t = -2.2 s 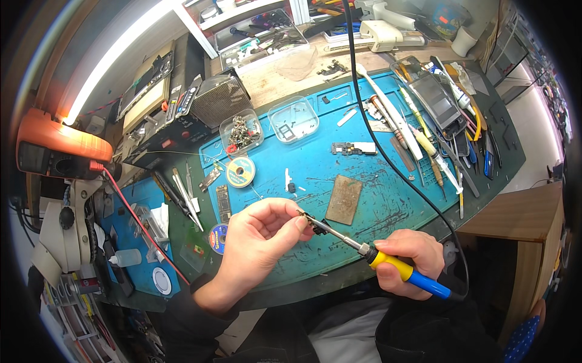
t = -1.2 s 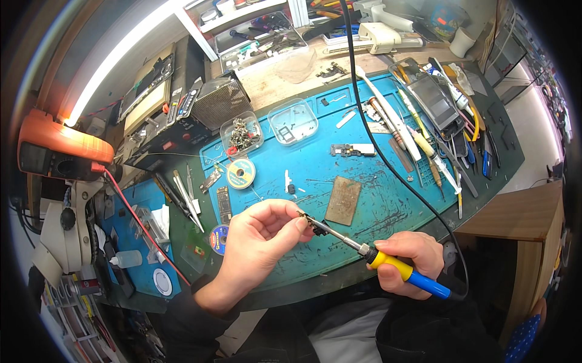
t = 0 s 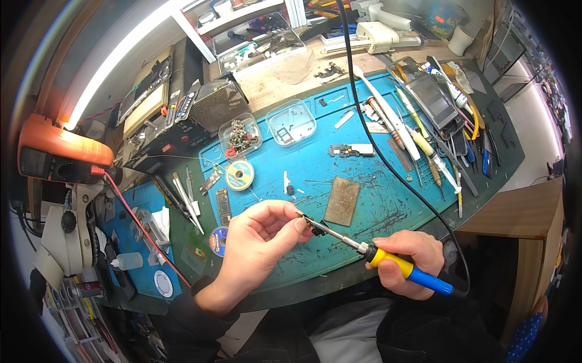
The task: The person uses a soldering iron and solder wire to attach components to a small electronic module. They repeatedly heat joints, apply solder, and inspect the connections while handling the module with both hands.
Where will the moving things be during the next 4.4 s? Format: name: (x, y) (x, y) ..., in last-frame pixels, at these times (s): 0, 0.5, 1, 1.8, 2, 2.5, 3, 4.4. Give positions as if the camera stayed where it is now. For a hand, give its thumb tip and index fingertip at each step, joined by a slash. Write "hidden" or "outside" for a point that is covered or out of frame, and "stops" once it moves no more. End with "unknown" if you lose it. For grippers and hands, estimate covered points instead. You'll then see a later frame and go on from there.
blue and yellow soldering iron: (382, 259) (390, 256) (387, 239) (358, 220) (366, 210) (332, 218) (368, 232) (405, 263)
small black electronic module: (315, 227) (315, 225) (316, 229) (323, 228) (329, 229) (316, 243) stops
thin solder wire: (256, 196) (256, 196) (256, 196) (256, 196) (255, 197) (255, 199) (254, 200) (259, 220)
left hand: (299, 222)/(299, 215) (297, 223)/(298, 214) (300, 225)/(297, 215) (298, 226)/(302, 206) (285, 221)/(287, 196) (265, 210)/(263, 199) (260, 220)/(260, 215) (275, 257)/(280, 254)
right hand: (365, 269)/(373, 244) (384, 277)/(384, 240) (345, 277)/(358, 221) (326, 240)/(324, 213) (340, 238)/(331, 208) (335, 240)/(305, 222) (348, 265)/(342, 216) (422, 281)/(403, 251)

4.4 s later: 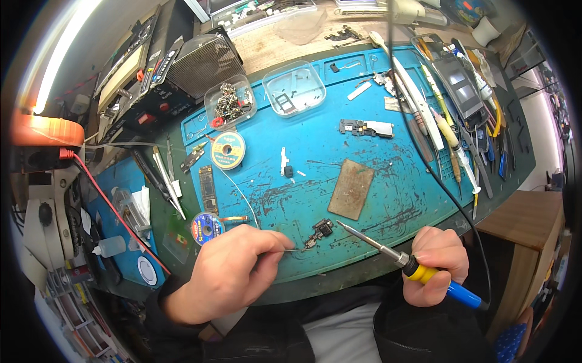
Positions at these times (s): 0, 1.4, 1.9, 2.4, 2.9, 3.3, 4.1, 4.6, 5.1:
blue and yellow soldering iron: (417, 270) (406, 255) (412, 255) (405, 230) (347, 199) (357, 215) (418, 228) (420, 232) (420, 233)
small black electronic module: (319, 232) (319, 232) (319, 232) (319, 232) (319, 236) (323, 244) stops
thin solder wire: (249, 205) (255, 197) (257, 196) (245, 210) (232, 224) (229, 222) (255, 199) stops
left hand: (267, 247)/(273, 247) (285, 241)/(284, 236) (281, 240)/(284, 236) (264, 228)/(266, 227) (253, 265)/(252, 253) (295, 250)/(290, 238) (289, 235)/(287, 235) (290, 236)/(290, 238) (291, 236)/(291, 238)
right hand: (435, 295)/(416, 256) (410, 241)/(405, 242) (417, 241)/(409, 241) (381, 273)/(398, 200) (336, 233)/(310, 218) (334, 253)/(317, 224) (423, 215)/(408, 216) (433, 216)/(410, 217) (432, 218)/(410, 218)

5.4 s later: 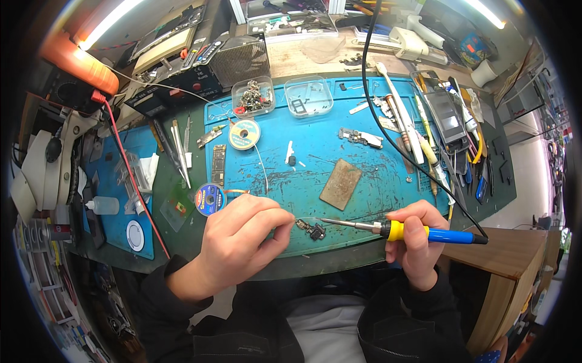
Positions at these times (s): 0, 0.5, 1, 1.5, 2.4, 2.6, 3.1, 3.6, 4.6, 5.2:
blue and yellow soldering iron: (397, 231) (398, 224) (343, 216) (337, 214) (366, 218) (362, 211) (355, 214) (392, 241) (391, 250) (385, 254)
small black electronic module: (311, 230) (311, 230) (308, 226) (306, 228) (327, 223) (328, 226) (325, 228) (323, 231) (325, 238) (324, 239)
thin solder wire: (266, 177) (260, 180) (240, 191) stops
left hand: (284, 220)/(285, 217) (278, 218)/(279, 213) (265, 244)/(265, 233) (288, 230)/(288, 211) (311, 219)/(312, 204) (297, 225)/(303, 206) (287, 245)/(311, 222) (285, 250)/(306, 229) (293, 249)/(307, 235) (293, 249)/(306, 235)
right hand: (408, 217)/(389, 219) (399, 233)/(386, 204) (326, 238)/(313, 217) (323, 239)/(309, 213) (328, 241)/(335, 212) (331, 242)/(331, 204) (331, 245)/(325, 207) (392, 282)/(378, 217) (387, 247)/(386, 240) (378, 251)/(380, 245)

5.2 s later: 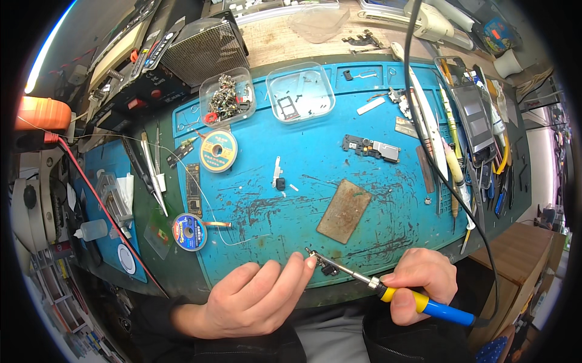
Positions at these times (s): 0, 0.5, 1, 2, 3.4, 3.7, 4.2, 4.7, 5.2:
blue and yellow soldering iron: (391, 294) (395, 293) (391, 294) (393, 290) (359, 320) (394, 315) (390, 299) (376, 312) (369, 314)
right hand: (383, 291)/(386, 280) (386, 290)/(388, 279) (385, 292)/(387, 279) (389, 285)/(388, 275) (353, 316)/(358, 303) (386, 309)/(389, 294) (385, 294)/(387, 281) (370, 306)/(372, 294) (366, 309)/(365, 297)

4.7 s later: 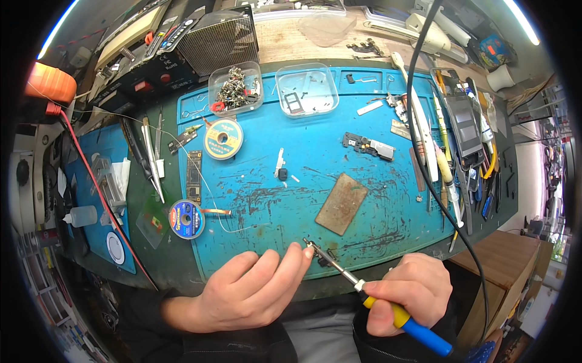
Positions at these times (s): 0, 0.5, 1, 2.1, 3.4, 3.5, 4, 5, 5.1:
blue and yellow soldering iron: (371, 301) (364, 304) (383, 297) (394, 253) (402, 252) (397, 254) (393, 256) stops
small black electronic module: (319, 255) (319, 254) (319, 255) (319, 253) (303, 259) stops
thin solder wire: (218, 216) (218, 216) (218, 216) (218, 216) (239, 198) (241, 200) stops
left hand: (283, 268)/(298, 250) (283, 269)/(299, 250) (283, 267)/(298, 250) (280, 268)/(298, 249) (263, 242)/(279, 236) (263, 246)/(278, 240) (266, 248)/(275, 241) stops
right hand: (365, 296)/(367, 284) (361, 299)/(360, 286) (380, 293)/(379, 278) (346, 281)/(345, 253) (399, 242)/(404, 239) (395, 242)/(400, 241) (390, 247)/(392, 242) (387, 250)/(389, 243) (386, 251)/(388, 243)

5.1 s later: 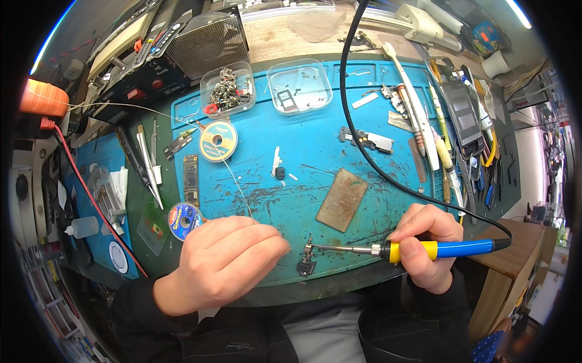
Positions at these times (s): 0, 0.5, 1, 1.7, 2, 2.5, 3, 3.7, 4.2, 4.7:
blue and yellow soldering iron: (396, 252) (394, 253) (400, 251) (413, 254) (415, 246) (333, 244) (361, 229) (341, 255) (385, 268) (393, 253)
small black electronic module: (307, 259) (307, 259) (307, 259) (307, 259) (307, 259) (307, 259) (314, 254) (300, 263) (300, 258) (292, 246)
thin solder wire: (245, 200) (244, 200) (243, 199) (239, 200) (235, 195) (213, 185) (220, 191) (234, 215) stops
left hand: (270, 246)/(276, 243) (270, 248)/(278, 241) (270, 245)/(276, 240) (270, 248)/(272, 241) (266, 240)/(267, 237) (249, 220)/(247, 221) (252, 226)/(252, 227) (270, 273)/(278, 253) (297, 266)/(298, 240) (287, 265)/(288, 242)
right hand: (391, 246)/(393, 238) (390, 247)/(391, 240) (395, 243)/(395, 237) (416, 246)/(417, 238) (389, 285)/(414, 236) (302, 265)/(301, 245) (333, 261)/(326, 241) (317, 276)/(315, 268) (359, 325)/(363, 258) (381, 270)/(387, 236)

